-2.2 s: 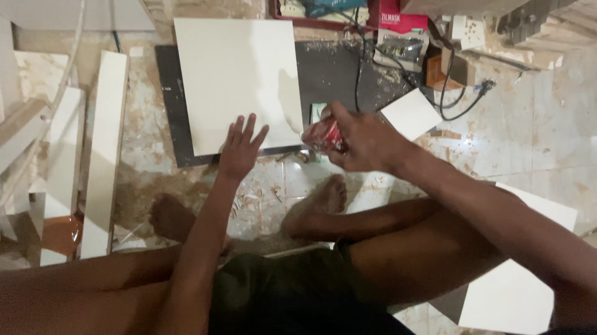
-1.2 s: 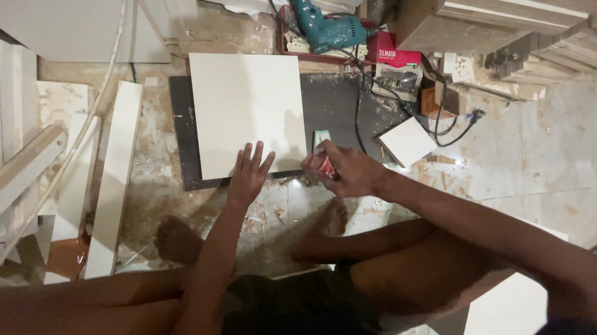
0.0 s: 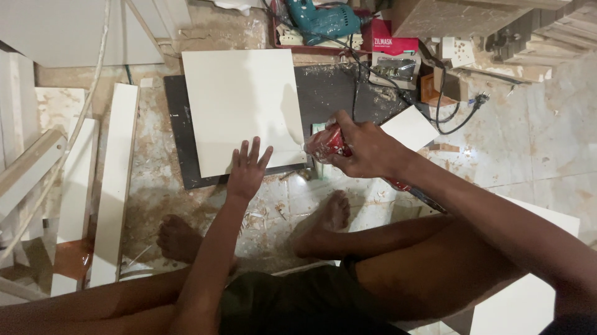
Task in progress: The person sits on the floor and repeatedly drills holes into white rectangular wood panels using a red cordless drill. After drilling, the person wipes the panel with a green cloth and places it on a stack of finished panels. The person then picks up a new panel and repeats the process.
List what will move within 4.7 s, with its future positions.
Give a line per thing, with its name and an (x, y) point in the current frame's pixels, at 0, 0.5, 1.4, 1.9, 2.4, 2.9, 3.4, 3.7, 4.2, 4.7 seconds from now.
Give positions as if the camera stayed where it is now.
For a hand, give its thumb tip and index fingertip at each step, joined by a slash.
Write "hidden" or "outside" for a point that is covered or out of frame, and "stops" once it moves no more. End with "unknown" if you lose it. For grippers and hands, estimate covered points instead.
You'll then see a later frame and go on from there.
red power drill: (332, 142) (326, 141) (319, 144) (351, 114) (216, 146) (170, 174) (176, 170) (172, 182) (175, 177) (168, 169)
left hand: (261, 162)/(272, 147) (263, 160)/(272, 146) (263, 158)/(273, 144) (297, 179)/(293, 150) (249, 169)/(253, 177) (234, 170)/(233, 177) (239, 180)/(238, 187) (237, 207)/(237, 213) (225, 214)/(227, 218) (225, 166)/(227, 171)
right hand: (329, 161)/(331, 126) (325, 157)/(326, 127) (316, 156)/(317, 129) (344, 146)/(351, 103) (220, 168)/(207, 128) (181, 192)/(161, 161) (186, 190)/(167, 158) (181, 200)/(164, 169) (188, 191)/(172, 163) (172, 184)/(164, 156)

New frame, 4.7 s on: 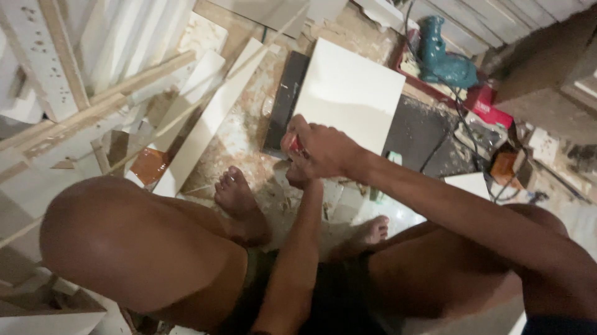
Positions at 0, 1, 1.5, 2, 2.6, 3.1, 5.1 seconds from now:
red power drill: (294, 143) (312, 146) (306, 149) (303, 143) (295, 139) (314, 142) (442, 211)
left hand: (303, 156)/(300, 161) (298, 166)/(305, 171) (298, 168)/(304, 177) (299, 176)/(298, 186) (304, 169)/(295, 175) (301, 163)/(292, 172) unknown
right hand: (292, 158)/(295, 131) (310, 166)/(311, 130) (306, 165)/(307, 135) (302, 157)/(307, 132) (294, 156)/(300, 130) (307, 164)/(316, 127) (369, 188)/(392, 179)

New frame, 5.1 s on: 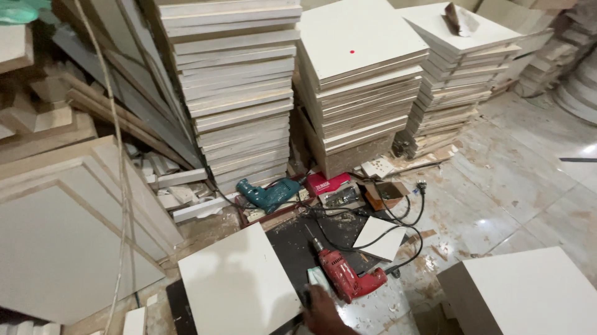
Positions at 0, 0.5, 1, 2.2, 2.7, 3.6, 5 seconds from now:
plain white wood panel: (239, 287) (239, 280) (318, 161) (359, 28) (330, 37) hidden hidden
white wood panel with red dot: (534, 302) (534, 302) (534, 302) (534, 302) (534, 302) outside (246, 290)
right hand: (300, 308)/(306, 283) (284, 284)/(298, 288) (414, 198)/(416, 190) (352, 51)/(349, 74) (401, 195)/(406, 193) (580, 308)/outside (286, 248)/(285, 250)

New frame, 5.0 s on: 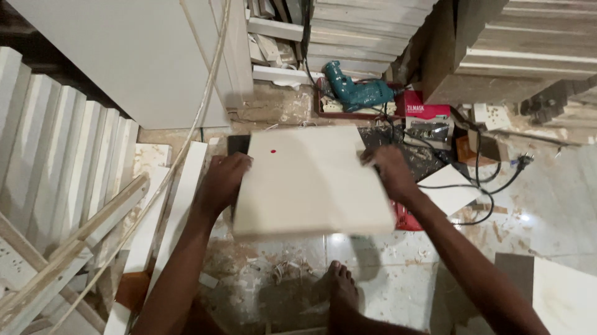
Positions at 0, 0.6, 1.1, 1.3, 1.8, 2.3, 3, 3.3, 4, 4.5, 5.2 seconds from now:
red power drill: (403, 218) (403, 218) (403, 218) (403, 218) (403, 218) (403, 218) (403, 218) (388, 201) (392, 198) (367, 206) (372, 207)
white wood panel with red dot: (311, 181) (300, 167) (297, 168) (297, 170) (296, 165) stops
left hand: (249, 173)/(250, 169) (257, 153)/(254, 156) (247, 142)/(249, 141) (245, 186)/(241, 188) (258, 218)/(246, 212) (260, 220)/(249, 213) (308, 203)/(319, 196) (309, 201)/(315, 199) (312, 204)/(319, 202) (308, 207)/(317, 202) (305, 209)/(316, 202)
right hand: (366, 162)/(362, 163) (343, 159)/(345, 157) (342, 164)/(336, 148) (349, 184)/(355, 176) (340, 217)/(348, 214) (342, 220)/(349, 215) (369, 215)/(384, 192) (389, 231)/(385, 201) (387, 221)/(388, 175) (374, 220)/(359, 186) (380, 221)/(368, 189)

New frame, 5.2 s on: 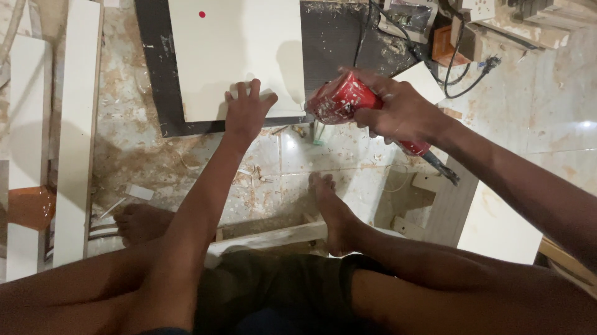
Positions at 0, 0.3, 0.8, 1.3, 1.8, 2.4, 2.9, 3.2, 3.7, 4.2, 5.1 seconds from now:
red power drill: (347, 99) (343, 96) (335, 94) (331, 100) (327, 98) (359, 89) (357, 87) (354, 87) (348, 85) (339, 91) (338, 85)
right hand: (357, 115)/(344, 74) (329, 114)/(342, 91) (314, 113)/(336, 100) (318, 117)/(335, 106) (321, 120)/(330, 95) (362, 112)/(363, 79) (362, 111)/(362, 78) (355, 111)/(356, 74) (341, 110)/(348, 72) (340, 119)/(342, 80) (335, 110)/(340, 88)

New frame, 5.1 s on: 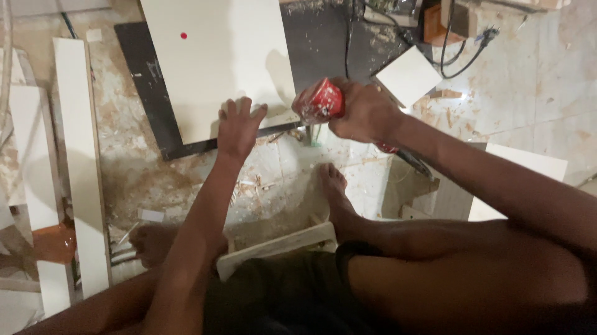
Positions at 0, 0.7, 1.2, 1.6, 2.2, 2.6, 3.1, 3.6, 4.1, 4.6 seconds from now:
red power drill: (322, 101) (320, 99) (353, 95) (316, 76) (150, 143) (153, 144) (152, 159) (165, 145) (146, 171) (161, 155)
left hand: (250, 122)/(264, 108) (252, 124)/(264, 106) (254, 132)/(265, 109) (321, 170)/(318, 162) (228, 134)/(223, 139) (233, 129)/(227, 134) (230, 131)/(228, 134) (231, 131)/(228, 135) (230, 134)/(229, 137) (238, 134)/(238, 138)
right hand: (323, 124)/(326, 98) (310, 119)/(312, 94) (358, 121)/(351, 84) (315, 112)/(306, 54) (169, 167)/(149, 118) (172, 165)/(150, 116) (177, 182)/(147, 135) (185, 165)/(159, 124) (169, 197)/(142, 151) (177, 185)/(169, 133)

